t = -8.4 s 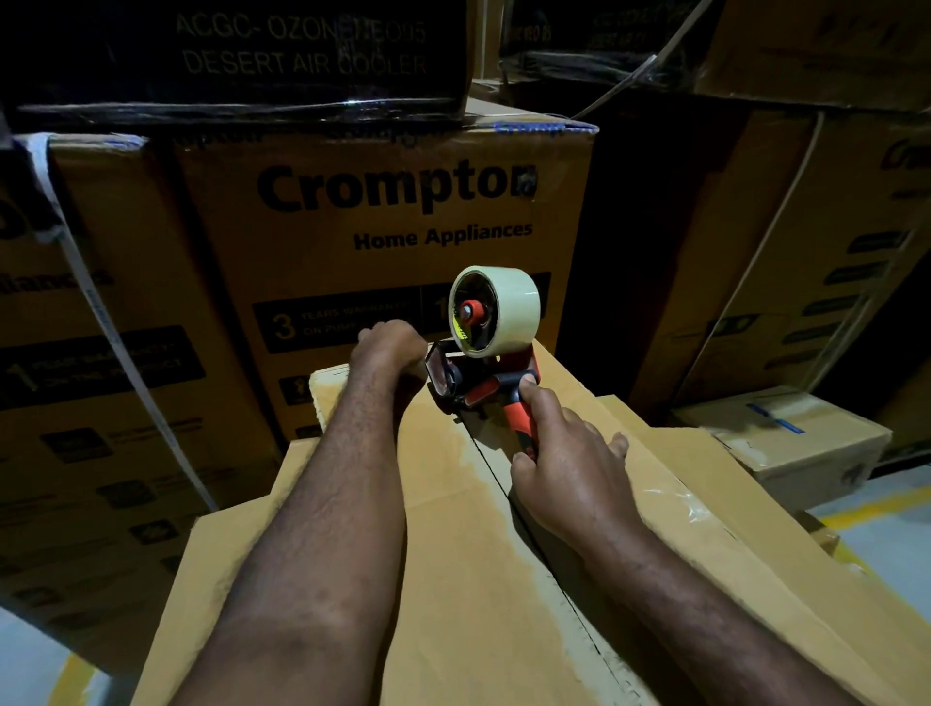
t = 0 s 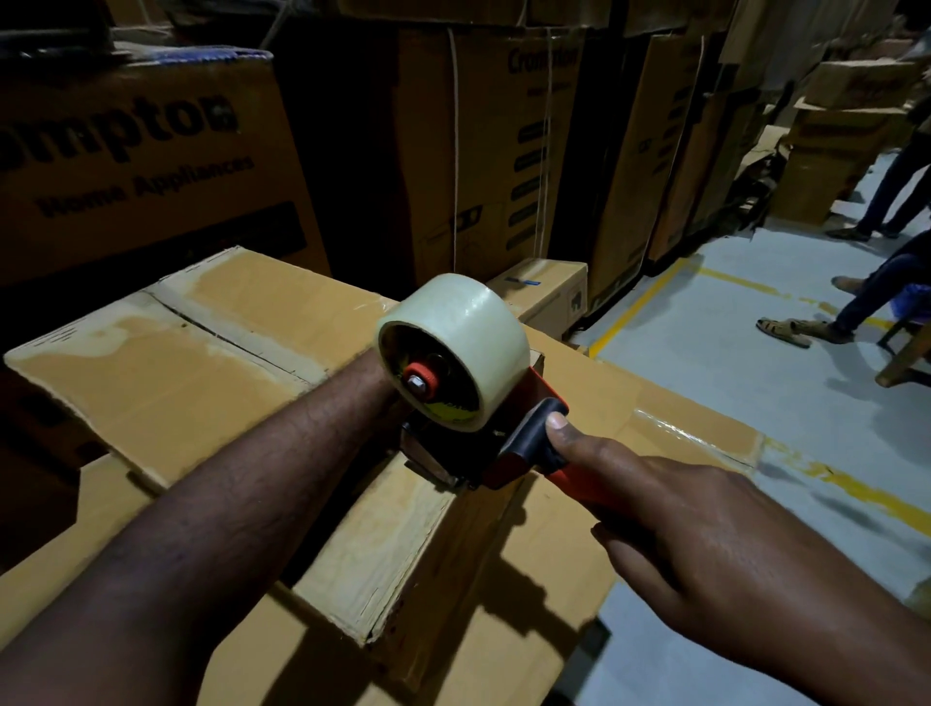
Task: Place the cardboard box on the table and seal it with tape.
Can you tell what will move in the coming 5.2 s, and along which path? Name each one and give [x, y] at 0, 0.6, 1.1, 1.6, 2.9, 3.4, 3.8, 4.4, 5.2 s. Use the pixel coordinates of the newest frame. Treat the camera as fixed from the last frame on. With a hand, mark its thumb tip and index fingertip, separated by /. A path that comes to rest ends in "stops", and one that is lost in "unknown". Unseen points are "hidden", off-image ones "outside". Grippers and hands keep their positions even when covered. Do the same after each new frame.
red and black tape dispenser with tape roll: [477, 412] [524, 447] [557, 473] [551, 462] [591, 484] [577, 488] [566, 527] [553, 510] [663, 368]
brown cardboard box with worn edges: hidden hidden [305, 423] [304, 434] [412, 424] [402, 427] [402, 427] [402, 427] [422, 422]

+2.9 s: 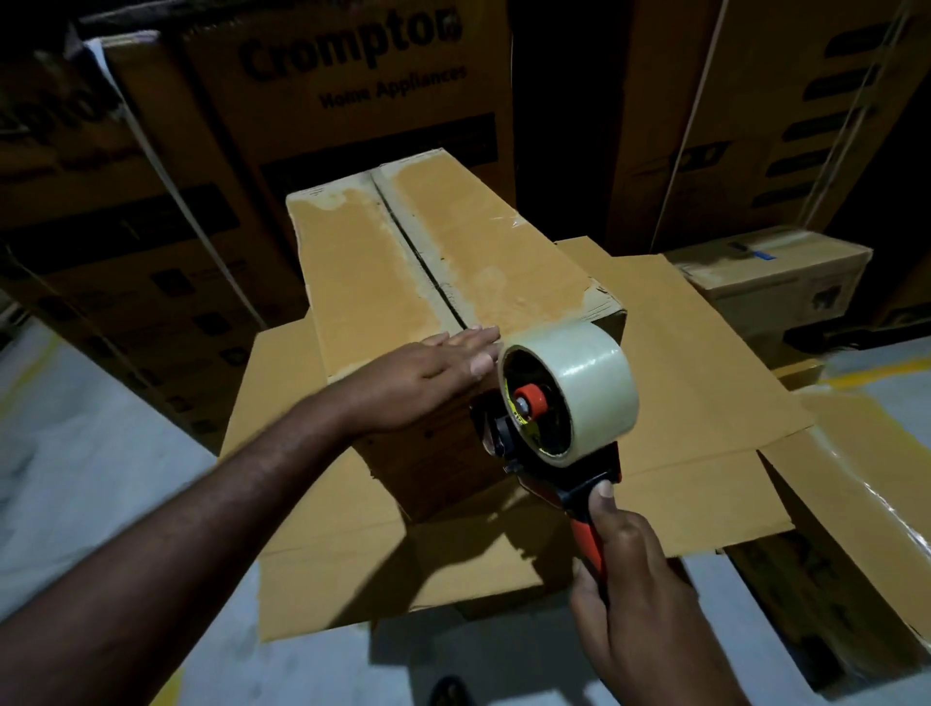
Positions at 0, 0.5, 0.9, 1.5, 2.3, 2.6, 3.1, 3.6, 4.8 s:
red and black tape dispenser with tape roll: [560, 434] [544, 429] [537, 464] [520, 438] [710, 361] [604, 215] [357, 253] [412, 222] [590, 141]
brown cardboard box with worn edges: [444, 317] [448, 321] [448, 321] [448, 321] [457, 321] [408, 347] [345, 354] [440, 334] [461, 337]
left hand: [494, 373]/[504, 344] [492, 369]/[492, 330] unknown
right hand: [565, 591]/[588, 476] [562, 537]/[551, 501] [562, 566]/[550, 527] [520, 552]/[557, 475] [644, 476]/[711, 404] [580, 364]/[622, 276] [399, 334]/[395, 264] [433, 320]/[450, 242] [581, 229]/[608, 162]

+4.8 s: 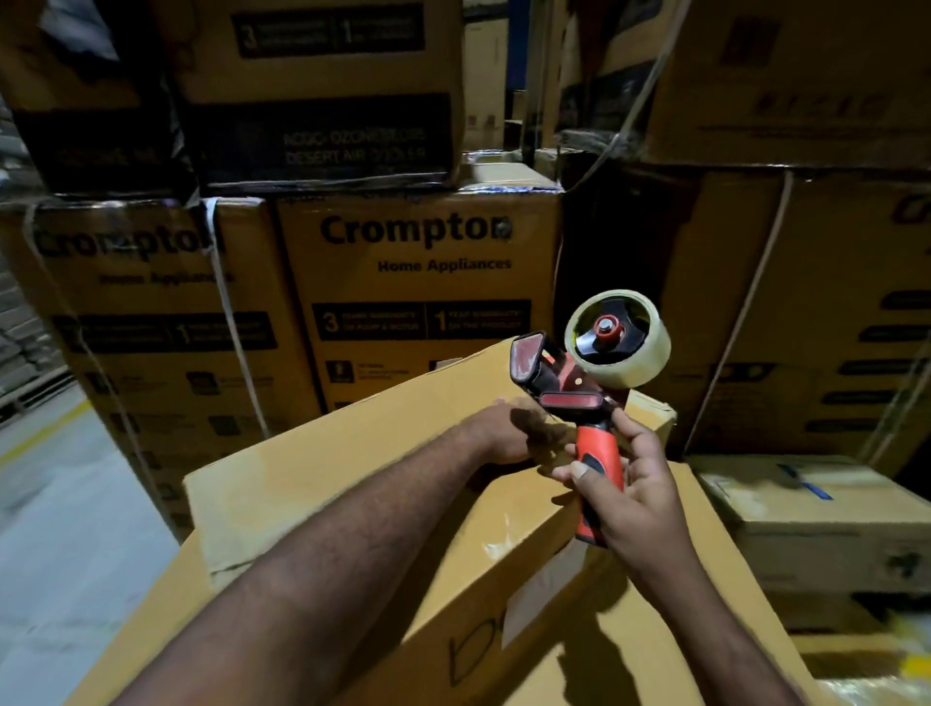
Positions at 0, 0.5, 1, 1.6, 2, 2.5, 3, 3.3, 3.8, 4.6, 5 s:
red and black tape dispenser with tape roll: [594, 381] [681, 351] [661, 349] [646, 350] [619, 348] [311, 408] [276, 428] [306, 423] [351, 395] [315, 417] [298, 421]
brown cardboard box with worn edges: [429, 539] [446, 500] [433, 481] [434, 489] [413, 535] [429, 508] stops
left hand: [555, 435]/[542, 445] [581, 406]/[572, 381] [599, 382]/[594, 358] [421, 521]/[438, 466] [311, 559]/[351, 513] [180, 414]/[272, 439] [210, 408]/[290, 432] [237, 416]/[289, 429] [310, 466]/[331, 425] [279, 524]/[334, 474] [265, 523]/[305, 495]
right hand: [571, 469]/[611, 404] [628, 410]/[676, 377] [623, 415]/[663, 379] [621, 416]/[656, 375] [595, 414]/[632, 367] [331, 534]/[342, 438] [306, 551]/[316, 441] [329, 546]/[338, 451] [362, 523]/[391, 421] [383, 553]/[380, 433] [370, 553]/[356, 437]

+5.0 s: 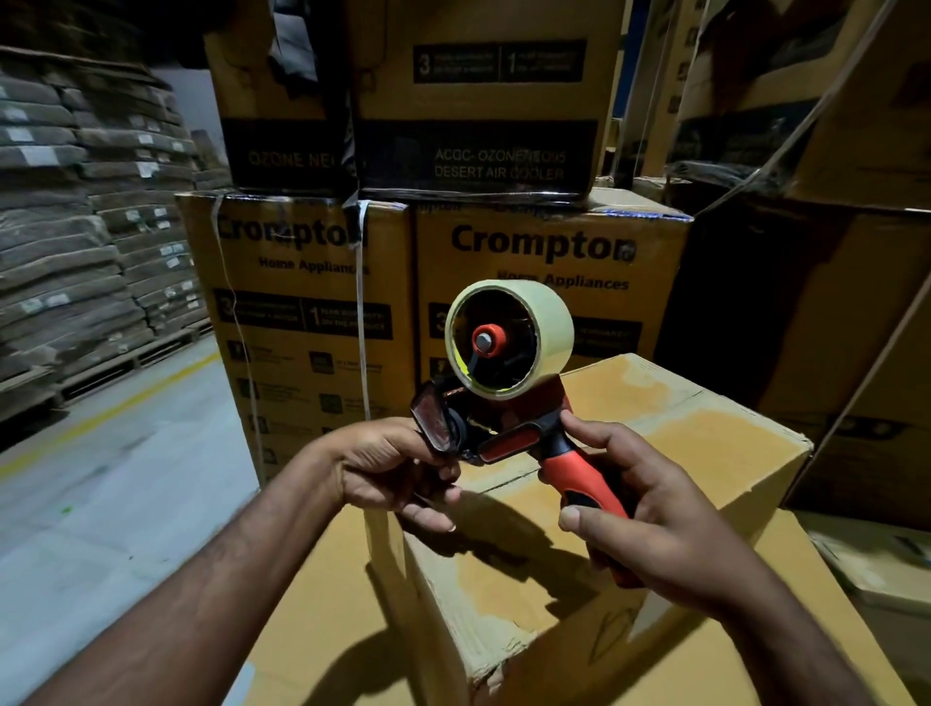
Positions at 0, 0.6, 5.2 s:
red and black tape dispenser with tape roll: [506, 397] [473, 399] hidden
left hand: [459, 483]/[469, 468] [408, 442]/[418, 443] unknown
right hand: [563, 523]/[560, 419] [515, 518]/[518, 424] unknown

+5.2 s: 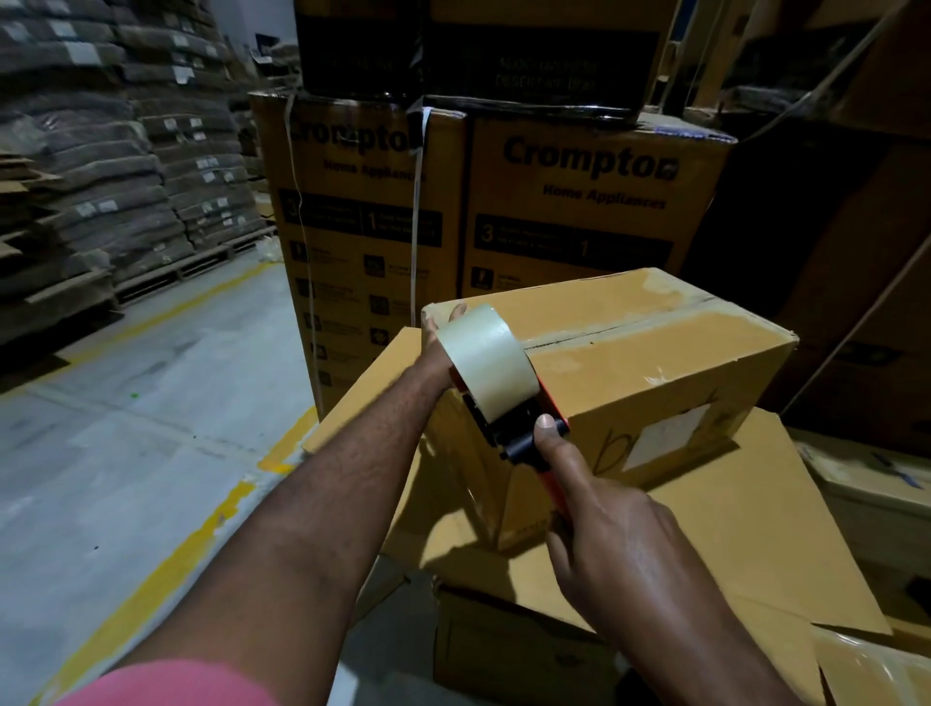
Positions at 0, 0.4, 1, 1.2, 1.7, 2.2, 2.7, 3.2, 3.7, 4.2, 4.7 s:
red and black tape dispenser with tape roll: hidden hidden [557, 470] [566, 479] [586, 495] [558, 489] [573, 474] [655, 389] [541, 260] [489, 271] [515, 276]
brown cardboard box with worn edges: [599, 386] [599, 386] [599, 386] [599, 386] [599, 386] [599, 386] [599, 386] [599, 386] [591, 371] [589, 369] [610, 378]

